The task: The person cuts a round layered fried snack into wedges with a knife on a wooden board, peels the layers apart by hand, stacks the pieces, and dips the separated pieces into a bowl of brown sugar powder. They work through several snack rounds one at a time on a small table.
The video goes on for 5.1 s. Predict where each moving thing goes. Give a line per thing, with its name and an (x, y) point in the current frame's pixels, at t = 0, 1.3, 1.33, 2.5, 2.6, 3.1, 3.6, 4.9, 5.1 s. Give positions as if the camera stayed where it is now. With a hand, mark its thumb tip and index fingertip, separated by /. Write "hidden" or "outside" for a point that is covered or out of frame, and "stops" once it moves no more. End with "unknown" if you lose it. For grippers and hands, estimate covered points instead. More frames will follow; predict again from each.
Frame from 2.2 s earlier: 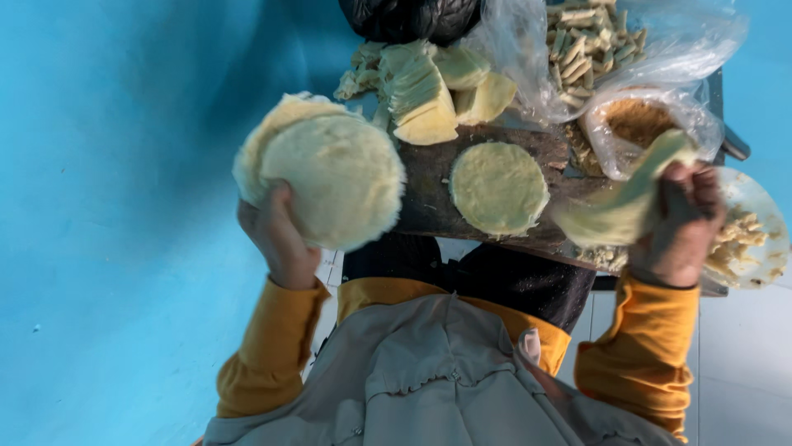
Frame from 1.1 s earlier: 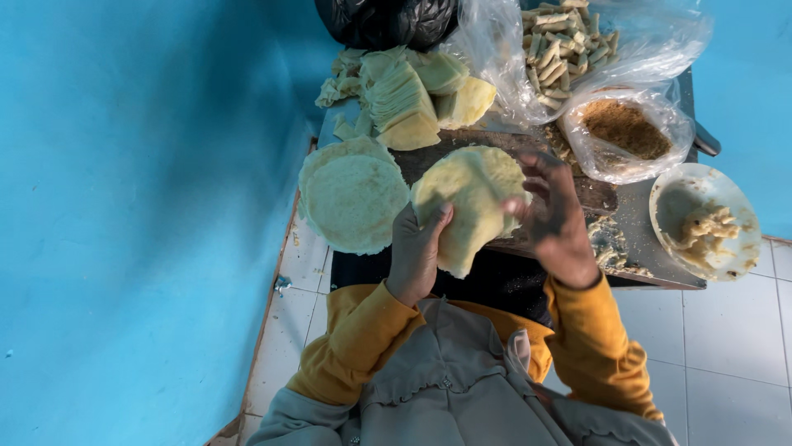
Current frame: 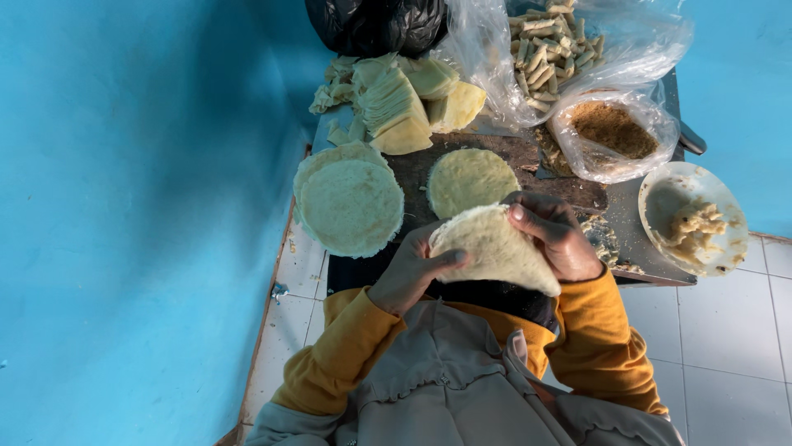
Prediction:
thin round pastry layers: (493, 248) (464, 234) (462, 235) (469, 233) (460, 234) (399, 232) (298, 215) (355, 217) (396, 219)
single thin pastry sheet: hidden hidden hidden hidden hidden (530, 208) (558, 169) (472, 187) (468, 173)
left hand: (467, 255)/(479, 225) (442, 234)/(454, 235) (444, 234)/(454, 234) (440, 240)/(441, 228) (449, 240)/(449, 229) (345, 230)/(348, 216) (257, 225)/(260, 195) (335, 207)/(341, 193) (376, 210)/(385, 201)
right hand: (511, 210)/(508, 223) (490, 228)/(486, 224) (488, 231)/(483, 226) (503, 212)/(505, 210) (482, 228)/(482, 220) (574, 189)/(571, 190) (595, 153)/(600, 160) (507, 171)/(513, 169) (507, 173)/(523, 152)

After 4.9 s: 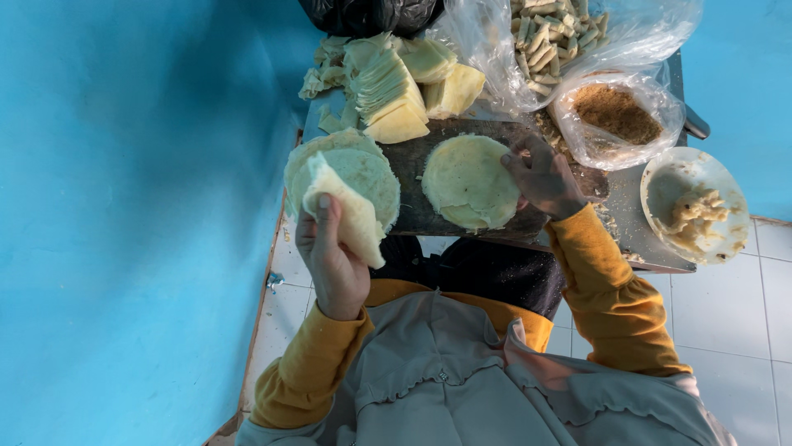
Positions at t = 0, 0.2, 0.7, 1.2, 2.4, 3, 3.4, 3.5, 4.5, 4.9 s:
thin round pastry layers: (346, 211) (389, 212) (485, 210) (493, 223) (438, 225) (362, 215) (314, 213) (328, 212) hidden hidden
single thin pastry sheet: hidden hidden hidden hidden (483, 229) (514, 200) (519, 152) (499, 183) (473, 180) (471, 180)
left hand: (324, 201)/(331, 185) (368, 203)/(377, 193) (433, 217)/(451, 215) (448, 225)/(460, 234) (432, 222)/(442, 229) (299, 209)/(312, 192) (271, 191)/(290, 170) (294, 196)/(308, 173) (455, 228)/(457, 199) (440, 218)/(446, 210)
right hand: (505, 158)/(511, 155) (506, 161)/(522, 138) (516, 180)/(517, 168) (501, 196)/(496, 186) (503, 208)/(496, 198) (565, 163)/(566, 167) (545, 140)/(544, 141) (528, 132)/(524, 131) (475, 138)/(472, 137) (473, 139)/(471, 139)

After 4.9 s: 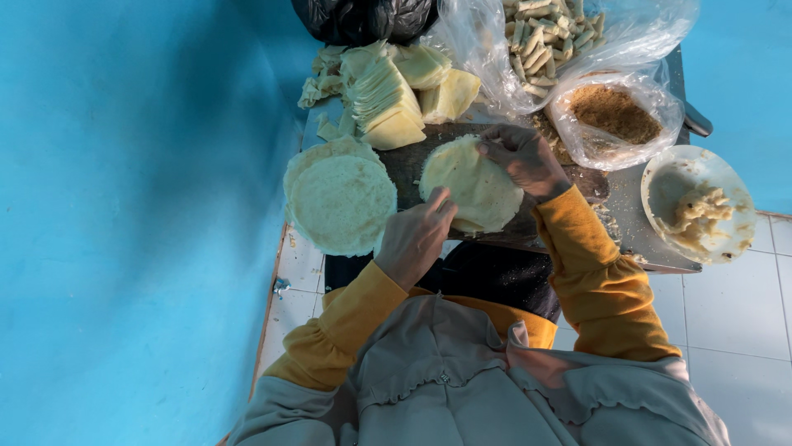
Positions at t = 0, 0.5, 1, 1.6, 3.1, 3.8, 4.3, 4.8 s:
thin round pastry layers: hidden hidden hidden (443, 260) (471, 182) (465, 179) hidden hidden
large kitchen knife: (697, 120) (697, 120) (697, 120) (697, 120) (697, 120) (697, 120) (728, 113) (760, 106)
left hand: (442, 222)/(448, 214) (445, 225)/(450, 221) (443, 229)/(451, 223) (462, 227)/(469, 200) (451, 225)/(448, 212) (459, 187)/(442, 145) (474, 200)/(459, 152) (471, 202)/(469, 153)
right hand: (473, 143)/(472, 143) (477, 145)/(475, 143) (488, 155)/(495, 140) (473, 246)/(461, 223) (505, 214)/(490, 209) (477, 186)/(481, 144) (706, 74)/(706, 49) (663, 108)/(671, 84)

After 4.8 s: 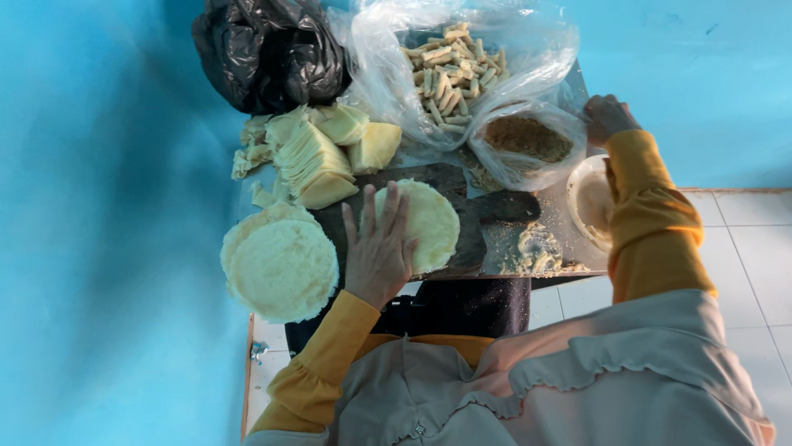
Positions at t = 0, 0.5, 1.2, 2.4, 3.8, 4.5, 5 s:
large kitchen knife: (645, 112) (669, 102) (424, 237) (417, 240) (409, 212) (420, 251) (418, 241)
left hand: (415, 239)/(402, 194) (421, 238)/(401, 192) (417, 236)/(400, 198) (415, 235)/(401, 194) (422, 231)/(396, 189) stops
right hand: (572, 122)/(575, 99) (656, 162)/(677, 126) (446, 319)/(448, 262) (430, 322)/(439, 263) (428, 279)/(440, 230) (428, 339)/(451, 274) (434, 330)/(448, 270)

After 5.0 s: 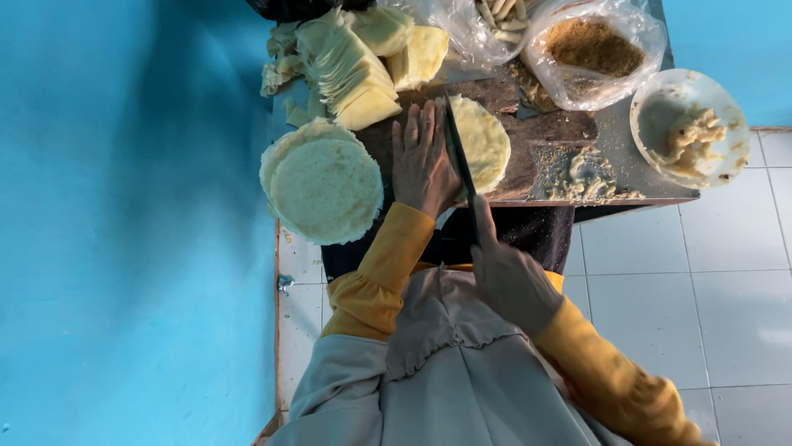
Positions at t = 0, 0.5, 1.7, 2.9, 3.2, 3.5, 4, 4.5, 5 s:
large kitchen knife: (462, 164) (459, 140) (490, 176) (536, 107) (550, 102) (575, 52) (443, 42) (423, 45) (449, 33)
left hand: (462, 153)/(438, 105) (460, 153)/(437, 106) (437, 131)/(420, 106) (479, 106)/(474, 90) (463, 111)/(457, 102) (452, 119)/(440, 119) (474, 179)/(467, 185) (483, 181)/(466, 197) (482, 141)/(451, 145)
right hand: (473, 254)/(491, 195) (470, 218)/(488, 161) (515, 256)/(524, 194) (518, 187)/(508, 148) (534, 169)/(518, 137) (528, 125)/(539, 102) (476, 109)/(466, 79) (453, 110)/(447, 83) (467, 117)/(463, 82)

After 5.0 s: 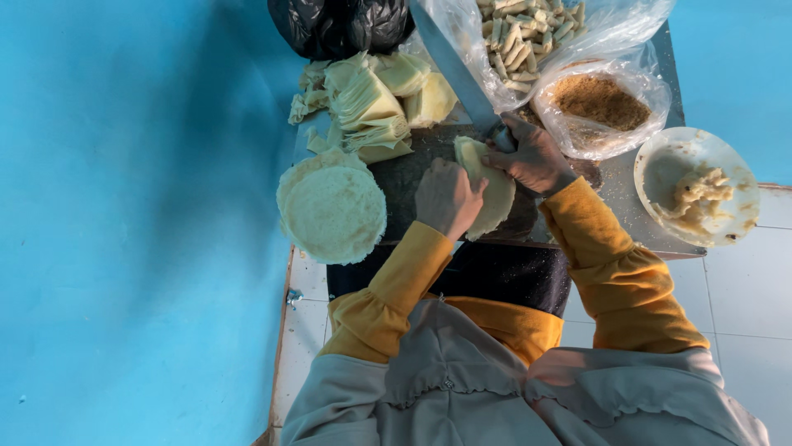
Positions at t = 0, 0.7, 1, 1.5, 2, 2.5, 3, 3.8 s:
small stack of yellow pastry sheets: (490, 190) (488, 187) (487, 186) (485, 182) (468, 198) (479, 186) stops
large kitchen knife: (464, 82) (449, 83) (456, 74) (462, 76) (499, 99) (536, 105) (507, 209) (481, 209)
left hand: (490, 180)/(461, 181) (480, 182)/(452, 170) (488, 175)/(454, 171) (480, 153)/(463, 139) (477, 180)/(480, 146) (470, 181)/(453, 157) (471, 216)/(468, 168) (455, 192)/(447, 151)
right hand: (475, 158)/(474, 125) (470, 150)/(465, 120) (463, 144)/(467, 118) (470, 142)/(469, 114) (496, 175)/(495, 147) (511, 177)/(513, 150) (510, 269)/(524, 244) (489, 282)/(502, 227)

